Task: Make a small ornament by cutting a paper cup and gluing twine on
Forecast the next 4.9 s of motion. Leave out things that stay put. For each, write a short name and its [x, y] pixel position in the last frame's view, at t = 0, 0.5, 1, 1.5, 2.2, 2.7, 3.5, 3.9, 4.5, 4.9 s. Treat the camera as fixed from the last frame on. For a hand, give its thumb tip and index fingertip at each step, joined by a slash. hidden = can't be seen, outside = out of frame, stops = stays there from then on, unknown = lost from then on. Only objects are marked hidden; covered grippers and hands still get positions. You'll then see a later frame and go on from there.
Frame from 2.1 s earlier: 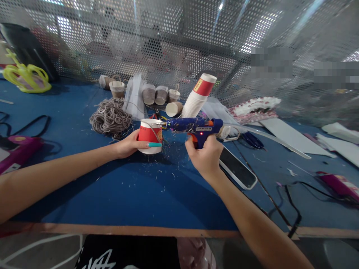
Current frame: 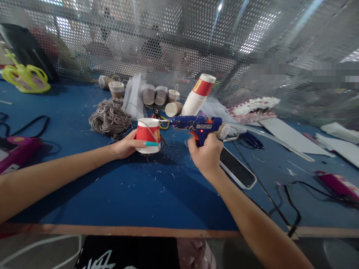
blue hot glue gun: [197, 126] [197, 126] [202, 122] [186, 135] [184, 138] stops
strand of twine: [151, 134] [152, 135] [154, 146] [155, 149] stops
right hand: [192, 136]/[199, 140] [191, 136]/[196, 138] [186, 126]/[196, 134] [183, 134]/[193, 137] [164, 159]/[166, 144] [161, 160]/[164, 147] [163, 163]/[165, 145] [165, 163]/[166, 146] [166, 163]/[167, 149] [170, 162]/[185, 149]

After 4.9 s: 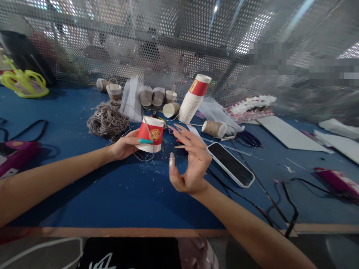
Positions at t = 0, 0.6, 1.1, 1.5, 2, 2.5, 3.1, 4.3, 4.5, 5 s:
strand of twine: [153, 152] [149, 155] [152, 154] [152, 154] [152, 155] [151, 155] [151, 154] [170, 141] [169, 141] [168, 142]
left hand: [143, 142]/[155, 132] [151, 151]/[154, 133] [152, 150]/[151, 126] [152, 148]/[151, 122] [152, 147]/[151, 123] [152, 147]/[151, 123] [154, 146]/[150, 124] [153, 150]/[153, 131] stops
right hand: [167, 162]/[180, 148] [165, 164]/[182, 137] [173, 164]/[180, 149] [174, 162]/[181, 150] [176, 162]/[183, 149] [173, 165]/[181, 149] [171, 151]/[180, 139] [180, 139]/[179, 149] [179, 137]/[177, 145] [171, 144]/[174, 157]

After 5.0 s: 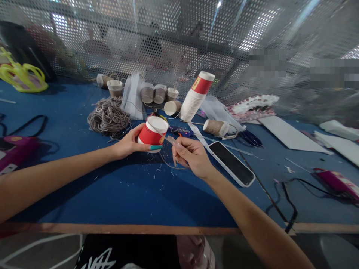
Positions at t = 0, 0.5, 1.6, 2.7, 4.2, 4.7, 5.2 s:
red and white paper cup: [153, 134] [153, 136] [156, 139] [156, 140] [153, 148] stops
strand of twine: [170, 140] [173, 138] [175, 138] [175, 138] [169, 158] stops
left hand: [155, 149]/[155, 128] [153, 150]/[156, 128] [152, 152]/[159, 133] [148, 149]/[159, 132] [144, 146]/[160, 140] [143, 145]/[159, 139] [142, 144]/[159, 139]
right hand: [174, 143]/[176, 156] [180, 137]/[180, 151] [179, 135]/[179, 149] [178, 133]/[179, 141] [189, 151]/[186, 141] [192, 152]/[187, 146] [199, 159]/[191, 152]

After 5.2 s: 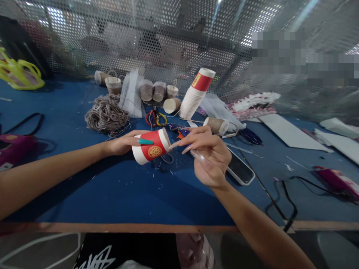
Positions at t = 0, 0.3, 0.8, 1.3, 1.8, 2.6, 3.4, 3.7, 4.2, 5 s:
red and white paper cup: [151, 146] [151, 144] [150, 142] [149, 142] [149, 141] [149, 141] [153, 138] [154, 138] [151, 145] [151, 141]
left hand: [140, 142]/[158, 137] [143, 141]/[158, 137] [142, 137]/[158, 135] [142, 136]/[157, 135] [142, 136]/[155, 134] [138, 132]/[153, 135] [143, 146]/[158, 133] [147, 152]/[159, 133] [150, 163]/[159, 142] [143, 148]/[157, 134]
right hand: [198, 157]/[190, 150] [188, 160]/[173, 148] [186, 153]/[172, 147] [188, 151]/[173, 142] [190, 151]/[177, 141] [189, 150]/[176, 140] unknown

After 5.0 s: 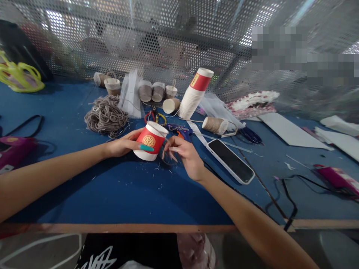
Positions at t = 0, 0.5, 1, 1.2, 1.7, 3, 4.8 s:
red and white paper cup: [150, 141] [150, 142] [151, 143] [150, 145] [152, 148] [154, 151] [138, 139]
strand of twine: [167, 151] [168, 140] [169, 138] [169, 139] [169, 140] [170, 140] [160, 148]
left hand: [142, 148]/[156, 134] [141, 149]/[156, 136] [139, 148]/[157, 138] [139, 149]/[158, 140] [144, 158]/[160, 140] [155, 157]/[162, 143] [137, 143]/[145, 127]
right hand: [170, 144]/[168, 151] [171, 138]/[174, 153] [172, 137]/[171, 150] [171, 137]/[170, 151] [173, 138]/[170, 152] [173, 139]/[171, 154] [179, 129]/[193, 135]

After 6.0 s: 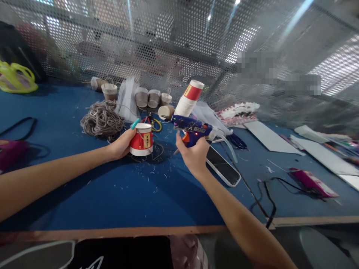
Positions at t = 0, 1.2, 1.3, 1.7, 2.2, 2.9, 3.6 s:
blue hot glue gun: [192, 129] [177, 137] [177, 136] [177, 137] [178, 137] [179, 136] [180, 134]
right hand: [177, 133]/[184, 140] [169, 144]/[171, 147] [169, 144]/[171, 147] [170, 145]/[174, 150] [171, 145]/[177, 155] [172, 145]/[176, 149] [174, 145]/[179, 151]

